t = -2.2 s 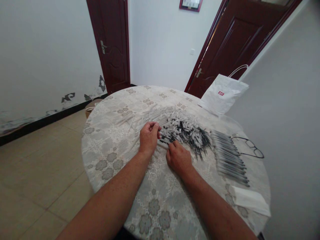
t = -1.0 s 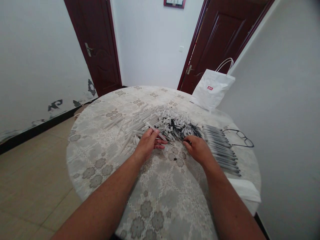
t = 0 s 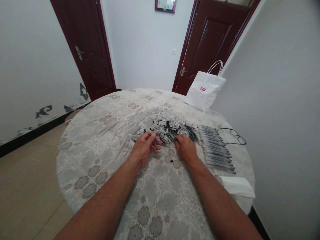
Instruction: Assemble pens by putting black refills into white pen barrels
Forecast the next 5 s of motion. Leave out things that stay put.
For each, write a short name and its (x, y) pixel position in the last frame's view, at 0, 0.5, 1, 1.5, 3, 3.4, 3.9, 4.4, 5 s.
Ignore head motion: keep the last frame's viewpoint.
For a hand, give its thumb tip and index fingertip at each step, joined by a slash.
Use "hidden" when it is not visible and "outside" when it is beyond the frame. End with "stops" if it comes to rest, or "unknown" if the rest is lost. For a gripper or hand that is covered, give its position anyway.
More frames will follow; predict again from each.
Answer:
translucent white pen barrel: (153, 137) (155, 138) (156, 137) (154, 137) (158, 133) (156, 137) (159, 140) (150, 135) (156, 137)
black pen refill: (177, 138) (177, 139) (168, 139) (158, 133) (165, 134) (163, 140) (164, 143) hidden hidden
small black pen tip: (171, 161) (171, 161) (171, 161) (171, 161) (171, 161) (171, 161) (171, 161) (171, 159) (169, 140)
left hand: (157, 134)/(157, 135) (164, 141)/(166, 141) (162, 141)/(166, 142) (160, 138)/(162, 138) (149, 130)/(149, 130) (156, 135)/(158, 135) (161, 139)/(162, 140) (153, 133)/(152, 133) (161, 138)/(160, 136)
right hand: (177, 142)/(175, 139) (182, 139)/(179, 137) (172, 141)/(169, 139) (159, 151)/(158, 153) (178, 138)/(176, 137) (171, 145)/(168, 143) (169, 144)/(169, 144) (175, 163)/(173, 164) (169, 143)/(169, 141)

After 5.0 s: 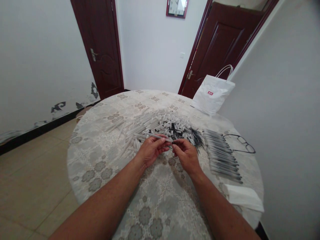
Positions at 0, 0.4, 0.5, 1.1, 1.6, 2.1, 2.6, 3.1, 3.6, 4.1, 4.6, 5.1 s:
translucent white pen barrel: (161, 137) (162, 138) (161, 138) (162, 139) (162, 140) (162, 140) (162, 141) (161, 141) (162, 141) (163, 140) (166, 139) (176, 136)
left hand: (166, 140)/(165, 137) (168, 141)/(167, 139) (168, 141)/(168, 139) (169, 142)/(168, 140) (169, 143)/(169, 141) (170, 143)/(169, 141) (170, 143)/(169, 142) (170, 143)/(169, 142) (170, 143)/(169, 142) (170, 143)/(170, 142) (168, 141)/(167, 140) (160, 136)/(158, 135)
right hand: (173, 145)/(174, 143) (173, 145)/(173, 143) (173, 145)/(173, 143) (177, 145)/(175, 146) (178, 144)/(175, 151) (177, 145)/(175, 152) (177, 146)/(175, 152) (176, 147)/(174, 152) (176, 147)/(175, 152) (178, 144)/(176, 154) (178, 142)/(174, 148) (187, 139)/(186, 140)

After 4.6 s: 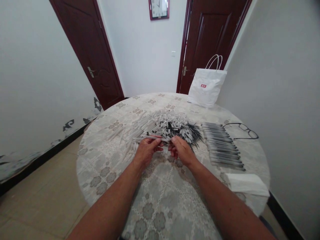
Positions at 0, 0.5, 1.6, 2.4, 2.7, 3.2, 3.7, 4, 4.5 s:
translucent white pen barrel: (160, 139) (171, 134) (174, 136) (172, 137) (169, 138) (167, 139) (164, 140) (162, 139) (160, 140)
translucent pen cap: hidden hidden hidden (159, 141) (152, 138) (154, 139) (153, 139) (151, 137) (150, 137)
left hand: (161, 140)/(162, 139) (153, 137)/(153, 136) (157, 150)/(158, 147) (160, 143)/(159, 141) (154, 139)/(152, 137) (156, 142)/(155, 136) (149, 137)/(147, 134) stops
right hand: (172, 139)/(170, 146) (181, 135)/(181, 136) (184, 136)/(182, 135) (184, 136)/(182, 136) (183, 137)/(181, 137) (180, 137)/(178, 138) (176, 139)/(175, 140) (175, 140)/(173, 140) (170, 145)/(168, 142)

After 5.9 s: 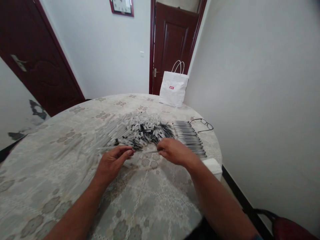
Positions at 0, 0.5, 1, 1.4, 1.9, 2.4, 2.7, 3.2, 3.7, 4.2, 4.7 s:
translucent white pen barrel: (151, 152) (190, 147) (188, 147) hidden hidden hidden hidden hidden hidden hidden hidden
translucent pen cap: (145, 153) (184, 147) (183, 147) hidden hidden hidden hidden hidden hidden hidden hidden
translucent white pen barrel: hidden hidden hidden hidden (127, 165) (126, 151) (121, 148) stops
black pen refill: hidden hidden hidden hidden hidden hidden hidden (160, 143) (160, 139) (156, 138) (147, 148)
left hand: (132, 151)/(132, 149) (131, 151)/(130, 150) (130, 152)/(130, 150) (124, 150)/(126, 148) (118, 147)/(120, 144) (131, 151)/(133, 150) (126, 147)/(128, 148) (125, 146)/(126, 147) (125, 147)/(126, 147) (124, 147)/(126, 147) (122, 147)/(124, 147)
right hand: (161, 152)/(159, 153) (198, 149)/(196, 148) (195, 147)/(193, 146) (165, 156)/(162, 157) (131, 168)/(135, 167) (136, 156)/(134, 156) (154, 147)/(155, 144) (163, 150)/(163, 147) (160, 143)/(158, 140) (154, 141)/(156, 141) (143, 151)/(144, 148)

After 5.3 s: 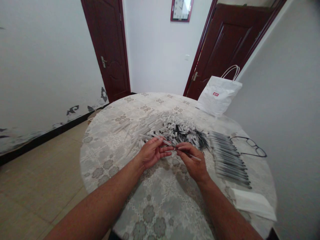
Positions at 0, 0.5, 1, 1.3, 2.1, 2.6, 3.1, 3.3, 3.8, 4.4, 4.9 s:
translucent white pen barrel: (163, 141) (163, 139) (163, 139) (158, 136) (156, 136) (153, 134) (151, 134) (151, 135) (154, 135) (158, 137) (158, 137)
black pen refill: (187, 153) (176, 145) hidden hidden hidden hidden hidden hidden hidden hidden hidden
left hand: (164, 140)/(165, 140) (164, 139)/(164, 139) (162, 138)/(163, 139) (157, 134)/(159, 138) (156, 134)/(158, 137) (153, 131)/(154, 135) (151, 131)/(151, 135) (151, 131)/(151, 135) (156, 133)/(156, 137) (161, 136)/(160, 137) (161, 137)/(161, 138)
right hand: (179, 152)/(179, 151) (191, 146)/(184, 140) (182, 147)/(180, 144) (174, 158)/(173, 153) (185, 149)/(182, 147) (167, 153)/(164, 150) (167, 151)/(163, 148) (167, 151)/(167, 151) (172, 147)/(169, 146) (173, 144)/(173, 141) (171, 145)/(171, 143)

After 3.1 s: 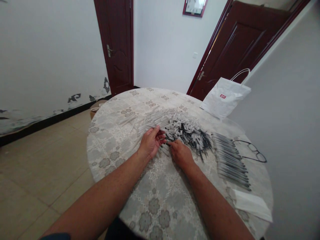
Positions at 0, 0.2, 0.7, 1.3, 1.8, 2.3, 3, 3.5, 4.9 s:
translucent white pen barrel: (159, 130) (160, 130) (163, 131) (166, 133) (166, 133) (167, 135) (169, 137) stops
left hand: (160, 126)/(159, 131) (161, 126)/(160, 131) (165, 129)/(164, 133) (169, 133)/(167, 134) (170, 133)/(168, 134) (171, 134)/(169, 134) (173, 137)/(171, 136) stops
right hand: (172, 147)/(168, 144) (172, 148)/(171, 148) (178, 144)/(175, 143) (180, 141)/(180, 138) (178, 142)/(178, 140) (177, 142)/(178, 141) (182, 141)/(178, 144) (182, 141)/(178, 148) (182, 143)/(179, 150)

